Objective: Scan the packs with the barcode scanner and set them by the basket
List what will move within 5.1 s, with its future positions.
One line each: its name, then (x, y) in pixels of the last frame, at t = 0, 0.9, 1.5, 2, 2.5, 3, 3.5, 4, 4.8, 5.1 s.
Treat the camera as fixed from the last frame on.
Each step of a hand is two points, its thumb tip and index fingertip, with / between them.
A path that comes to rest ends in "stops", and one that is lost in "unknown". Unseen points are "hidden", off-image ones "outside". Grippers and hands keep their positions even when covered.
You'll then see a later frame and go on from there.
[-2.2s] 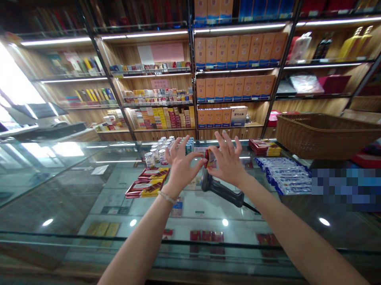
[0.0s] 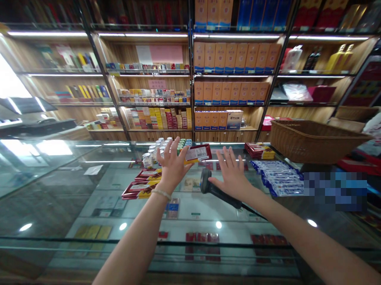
red and yellow pack: (197, 154) (194, 154) (193, 154) (193, 154) (193, 155) (194, 155) (199, 156) (204, 159) (209, 162) (220, 154)
dark grey corded barcode scanner: (219, 191) (222, 170) (221, 171) (220, 174) (222, 177) (220, 181) (225, 186) stops
left hand: (191, 164)/(189, 149) (188, 164)/(187, 149) (187, 164)/(185, 149) (187, 163)/(185, 149) (188, 163)/(185, 149) (188, 164)/(187, 150) (191, 165)/(190, 151) (197, 169)/(196, 152) (204, 173)/(203, 154) (204, 169)/(203, 150)
right hand: (211, 176)/(216, 152) (222, 177)/(222, 172) (217, 182)/(213, 170) (216, 186)/(213, 173) (223, 183)/(220, 172) (220, 190)/(218, 178) (217, 170)/(221, 162) (215, 170)/(214, 149) (213, 175)/(212, 152) (219, 166)/(223, 144)

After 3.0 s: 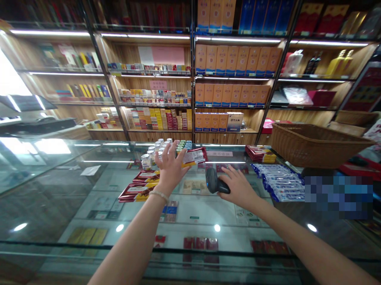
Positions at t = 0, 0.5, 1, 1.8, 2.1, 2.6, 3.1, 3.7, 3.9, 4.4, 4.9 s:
red and yellow pack: (193, 157) (199, 158) (204, 161) (209, 165) (222, 157) (209, 165) (211, 162) (214, 162) (213, 163) (214, 158) (227, 152)
dark grey corded barcode scanner: (220, 184) (228, 192) stops
left hand: (188, 166)/(187, 151) (191, 167)/(190, 152) (197, 171)/(196, 154) (203, 176)/(203, 156) (204, 172)/(204, 153) (208, 169)/(203, 169) (198, 161)/(197, 166) (202, 171)/(198, 150) (201, 171)/(199, 154) (201, 167)/(199, 150) (215, 160)/(215, 146)
right hand: (220, 193)/(218, 181) (217, 173)/(222, 165) (215, 172)/(214, 151) (213, 178)/(213, 155) (219, 169)/(225, 147) (208, 174)/(209, 158) (218, 169)/(221, 154) (220, 168)/(224, 154) (220, 169)/(222, 155) (221, 164)/(223, 148) (236, 159)/(235, 144)

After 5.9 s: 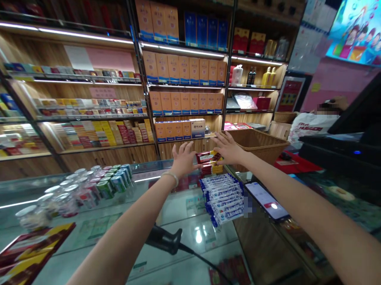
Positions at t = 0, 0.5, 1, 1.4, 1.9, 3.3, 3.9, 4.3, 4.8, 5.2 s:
red and yellow pack: (208, 158) (206, 153) (206, 156) (206, 156) (211, 165) stops
left hand: (201, 165)/(197, 157) (203, 158)/(197, 152) (204, 160)/(198, 154) (204, 160)/(198, 156) (205, 162)/(201, 157) (150, 170)/(148, 154) (112, 204)/(116, 181) (103, 216)/(106, 196) (100, 216)/(102, 194) (51, 227)/(57, 200)
right hand: (217, 163)/(215, 152) (213, 158)/(212, 148) (214, 160)/(211, 153) (213, 160)/(211, 154) (212, 162)/(211, 158) (168, 167)/(171, 153) (140, 196)/(145, 174) (141, 208)/(145, 187) (124, 221)/(129, 198) (82, 240)/(95, 209)

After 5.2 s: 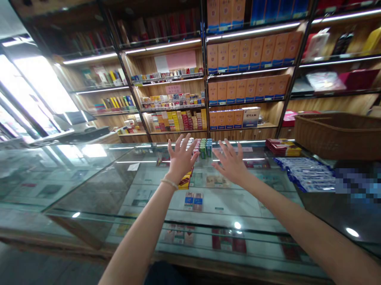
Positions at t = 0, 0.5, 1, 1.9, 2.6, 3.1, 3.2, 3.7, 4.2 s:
red and yellow pack: (184, 183) (184, 183) (184, 183) (175, 185) (179, 178) (202, 164) (208, 161) (234, 149) (240, 152)
left hand: (198, 153)/(198, 141) (171, 173)/(171, 162) (171, 187)/(170, 173) (171, 193)/(166, 179) (174, 183)/(167, 169) (194, 173)/(188, 157) (199, 170)/(193, 154) (224, 158)/(219, 143) (228, 159)/(224, 145)
right hand: (212, 163)/(212, 150) (187, 179)/(189, 165) (184, 187)/(187, 172) (185, 190)/(188, 174) (189, 183)/(190, 166) (211, 171)/(212, 156) (217, 169)/(218, 154) (242, 156)/(244, 143) (246, 159)/(248, 146)

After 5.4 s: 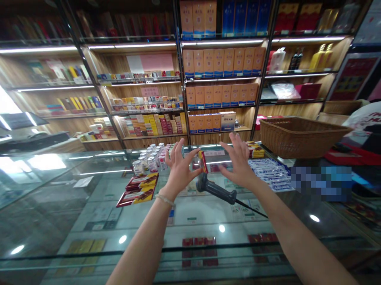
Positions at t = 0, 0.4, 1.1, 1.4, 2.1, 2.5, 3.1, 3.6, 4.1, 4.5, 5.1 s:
red and yellow pack: (203, 162) (208, 171) (210, 162) (209, 163) (196, 157) stops
dark grey corded barcode scanner: (215, 189) (215, 189) (215, 189) (215, 189) (215, 189) (209, 185) (219, 173) (224, 173) (221, 184) (220, 184) (215, 180)
left hand: (202, 168)/(198, 152) (211, 176)/(208, 156) (206, 172)/(195, 146) (203, 173)/(202, 153) (193, 166)/(188, 150) stops
right hand: (219, 166)/(218, 144) (213, 175)/(212, 154) (220, 168)/(221, 153) (219, 168)/(219, 154) (204, 194)/(212, 164) (208, 194)/(213, 182) (219, 182)/(218, 171) (219, 184)/(220, 174) (221, 194)/(224, 185) (221, 194)/(222, 184) (219, 187)/(219, 175)

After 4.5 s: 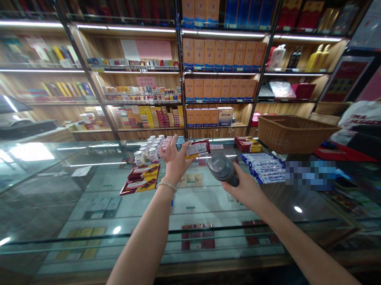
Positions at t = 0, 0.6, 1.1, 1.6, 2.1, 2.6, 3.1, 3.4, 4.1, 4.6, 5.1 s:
red and yellow pack: (196, 149) (195, 148) (195, 148) (197, 149) (201, 149) (207, 152) (208, 153) (209, 154) (215, 157) (209, 154) (212, 152)
dark grey corded barcode scanner: (226, 171) (219, 168) (211, 177) (220, 180) stops
left hand: (194, 158)/(189, 144) (193, 158)/(188, 143) (192, 157)/(187, 143) (194, 158)/(188, 143) (197, 157)/(193, 142) (201, 160)/(199, 143) (203, 162)/(205, 142) (203, 162)/(208, 144) (211, 163)/(212, 144) (211, 164)/(208, 142) (203, 162)/(200, 140)
right hand: (223, 183)/(224, 173) (220, 177)/(220, 166) (213, 186)/(213, 177) (209, 188)/(210, 172) (213, 155)/(214, 135) (216, 157)/(216, 144) (217, 159)/(215, 145) (214, 161)/(212, 146) (214, 163)/(214, 140) (216, 159)/(217, 143) (219, 157)/(222, 145)

